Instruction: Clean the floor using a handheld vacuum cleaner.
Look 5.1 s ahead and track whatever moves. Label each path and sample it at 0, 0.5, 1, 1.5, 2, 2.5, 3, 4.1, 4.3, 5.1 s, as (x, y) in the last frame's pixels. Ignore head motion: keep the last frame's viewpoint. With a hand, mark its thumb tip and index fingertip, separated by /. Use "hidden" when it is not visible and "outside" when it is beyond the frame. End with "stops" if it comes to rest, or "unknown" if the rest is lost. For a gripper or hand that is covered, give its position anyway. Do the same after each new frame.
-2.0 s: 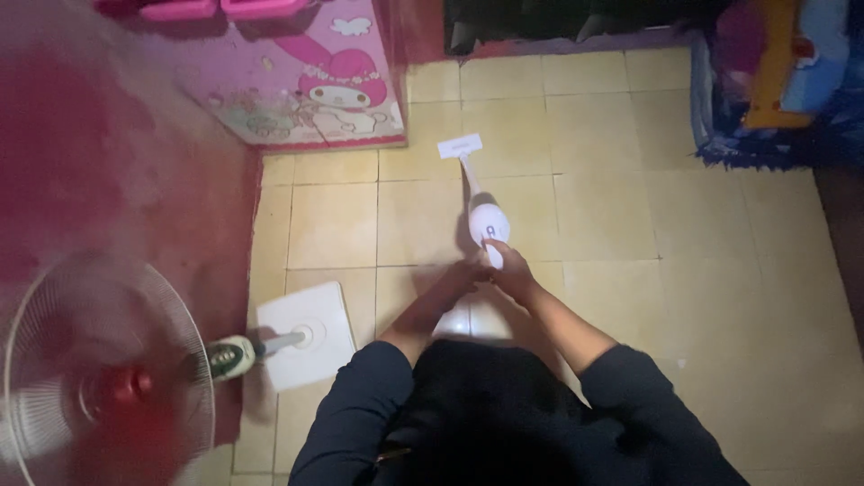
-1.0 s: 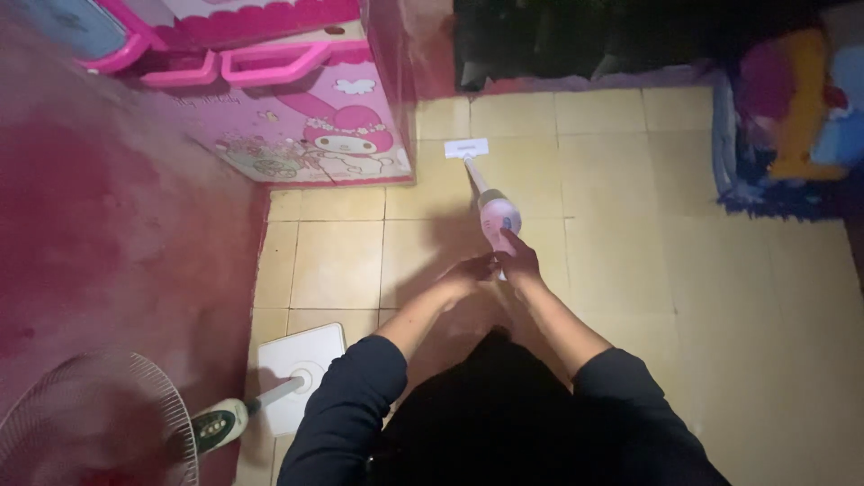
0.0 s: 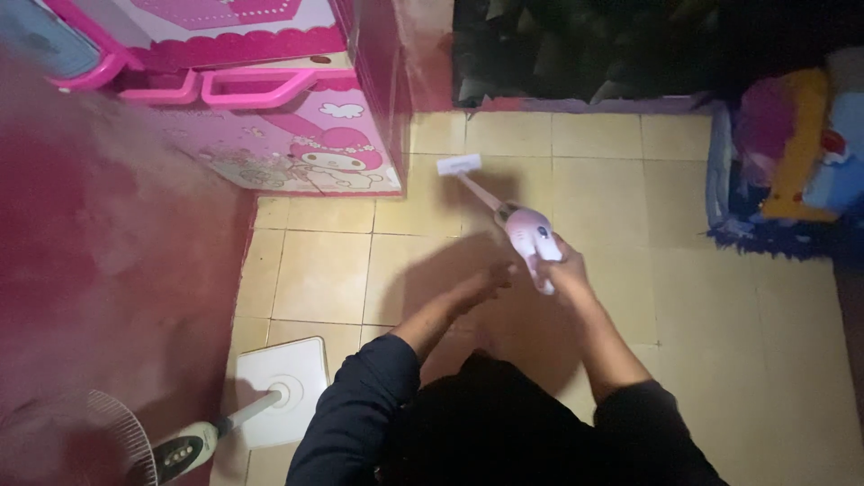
white handheld stick vacuum cleaner: (520, 225) (518, 226) (503, 162) (511, 169) (511, 267) (525, 370) (559, 380) (554, 462) (554, 415) (589, 322)
left hand: (508, 270)/(510, 261) (535, 267)/(541, 260) (510, 195)/(506, 193) (518, 201)/(507, 201) (515, 290)/(522, 305) (532, 391)/(542, 397) (554, 394)/(567, 400) (552, 485)/outside (550, 439)/(553, 453) (592, 370)/(591, 354)
right hand: (534, 266)/(550, 235) (537, 265)/(542, 227) (501, 184)/(510, 168) (510, 197)/(529, 176) (509, 321)/(532, 281) (527, 439)/(540, 397) (565, 451)/(571, 415) outside outside/(553, 441) (584, 376)/(587, 344)

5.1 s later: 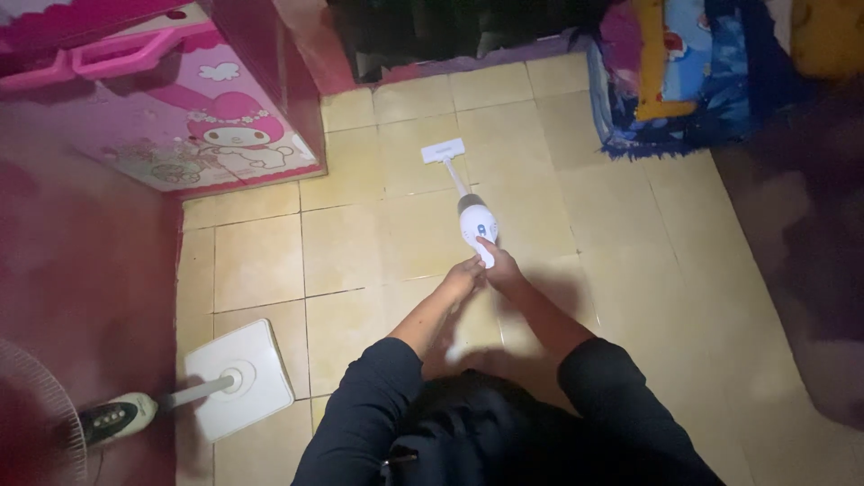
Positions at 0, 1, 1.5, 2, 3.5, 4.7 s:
white handheld stick vacuum cleaner: (477, 217) (462, 319) (462, 296) (520, 307) (522, 349) (530, 268)
left hand: (485, 263)/(488, 255) (467, 338)/(469, 364) (468, 323)/(475, 337) (527, 326)/(544, 337) (529, 384)/(536, 395) (516, 298)/(529, 306)
right hand: (474, 266)/(476, 237) (442, 394)/(455, 352) (448, 350)/(464, 315) (522, 354)/(533, 326) (517, 400)/(532, 372) (511, 300)/(522, 280)

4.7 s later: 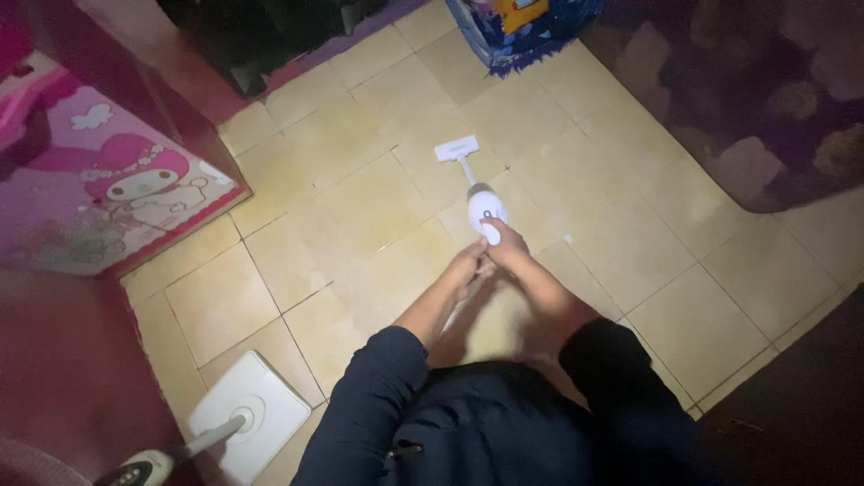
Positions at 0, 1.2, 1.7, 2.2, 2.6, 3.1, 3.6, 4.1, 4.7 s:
white handheld stick vacuum cleaner: (485, 205) (563, 225) (570, 200) (633, 265) (629, 259) (603, 206) (612, 177) (651, 234) (657, 256)
left hand: (485, 237)/(499, 240) (563, 265)/(573, 270) (574, 244)/(583, 248) (641, 294)/(651, 311) (637, 292)/(645, 302) (615, 240)/(619, 237) (620, 209)/(627, 209) (654, 256)/(668, 268) (658, 272)/(669, 292)
right hand: (481, 241)/(483, 220) (563, 278)/(562, 241) (574, 242)/(582, 209) (658, 328)/(658, 284) (649, 313)/(654, 278) (621, 254)/(614, 223) (629, 217)/(627, 192) (688, 288)/(674, 255) (685, 318)/(694, 273)

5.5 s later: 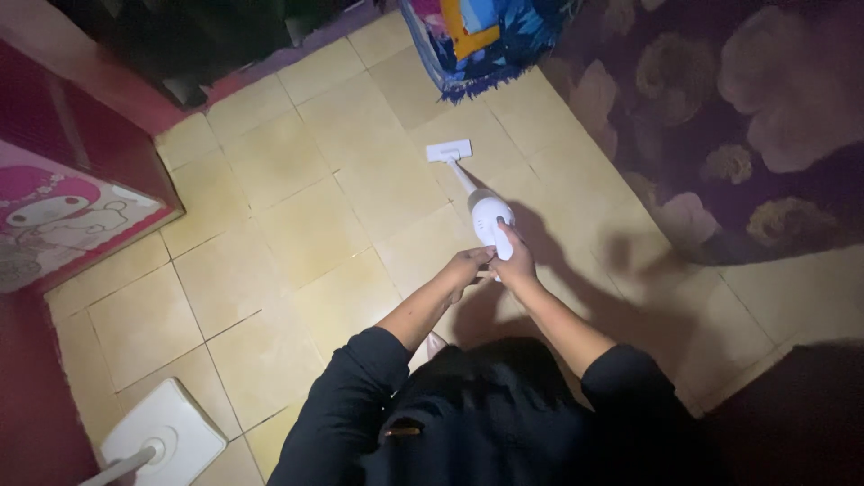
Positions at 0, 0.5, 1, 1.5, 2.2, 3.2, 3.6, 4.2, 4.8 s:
white handheld stick vacuum cleaner: (489, 212) (481, 159) (488, 183) (454, 211) (468, 147) (506, 195) (487, 217) (492, 177) (510, 118)
left hand: (493, 248)/(502, 254) (478, 209)/(487, 208) (492, 218)/(502, 217) (458, 233)/(466, 252) (462, 195)/(470, 200) (511, 224)/(519, 230) (496, 238)/(496, 257) (487, 196)/(498, 214) (503, 164)/(513, 166)
right hand: (490, 254)/(499, 220) (489, 200)/(490, 161) (501, 231)/(500, 188) (446, 269)/(459, 226) (471, 193)/(474, 161) (519, 249)/(520, 216) (476, 270)/(494, 234) (476, 227)/(487, 190) (514, 167)/(511, 141)

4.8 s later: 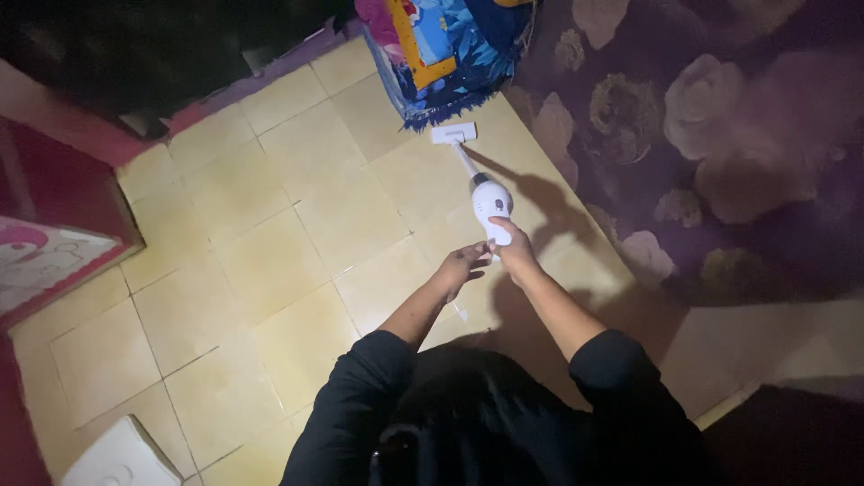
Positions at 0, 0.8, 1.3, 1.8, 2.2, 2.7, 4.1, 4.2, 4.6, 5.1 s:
white handheld stick vacuum cleaner: (487, 194) (513, 287) (513, 337) (532, 291) (535, 235) (551, 245) (570, 226) (571, 215) (560, 171) (584, 203)
left hand: (479, 247)/(490, 245) (511, 319)/(525, 323) (509, 373)/(522, 380) (532, 334)/(545, 330) (539, 290)/(552, 286) (552, 288)/(563, 287) (586, 267)/(594, 270) (590, 255)/(594, 253) (578, 226)/(576, 227) (593, 240)/(598, 245)
right hand: (491, 247)/(488, 219) (525, 352)/(525, 322) (520, 406)/(525, 375) (539, 336)/(548, 308) (550, 271)/(552, 243) (568, 290)/(570, 258) (588, 273)/(584, 239) (592, 258)/(584, 227) (577, 209)/(575, 179) (606, 249)/(602, 216)

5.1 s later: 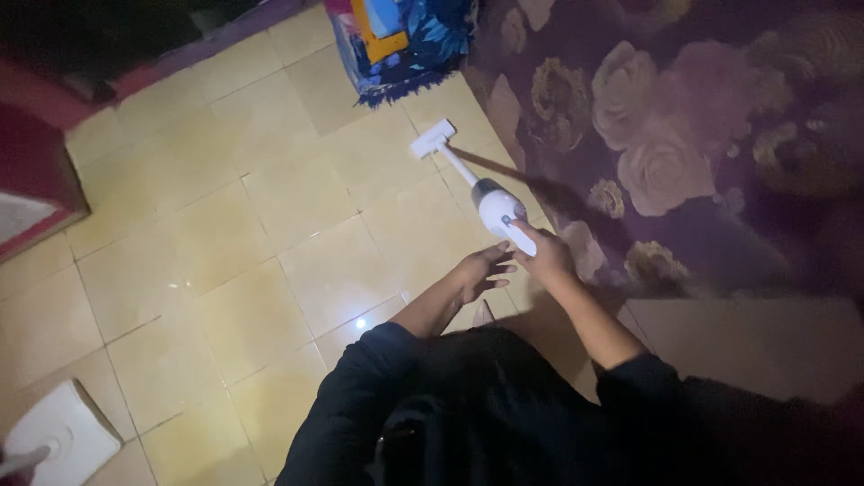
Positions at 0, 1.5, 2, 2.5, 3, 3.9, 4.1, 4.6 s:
white handheld stick vacuum cleaner: (495, 205) (502, 195) (495, 160) (500, 241) (505, 306) (507, 175) (500, 155) (501, 151)
left hand: (503, 244)/(512, 247) (516, 249)/(523, 241) (503, 243)/(504, 236) (510, 276)/(516, 269) (517, 348)/(520, 354) (510, 225)/(501, 215) (502, 217)/(493, 210) (492, 224)/(485, 217)
right hand: (516, 254)/(512, 220) (521, 240)/(521, 210) (510, 198)/(511, 169) (513, 287)/(514, 256) (507, 360)/(519, 329) (515, 212)/(519, 184) (502, 194)/(511, 165) (509, 188)/(515, 158)

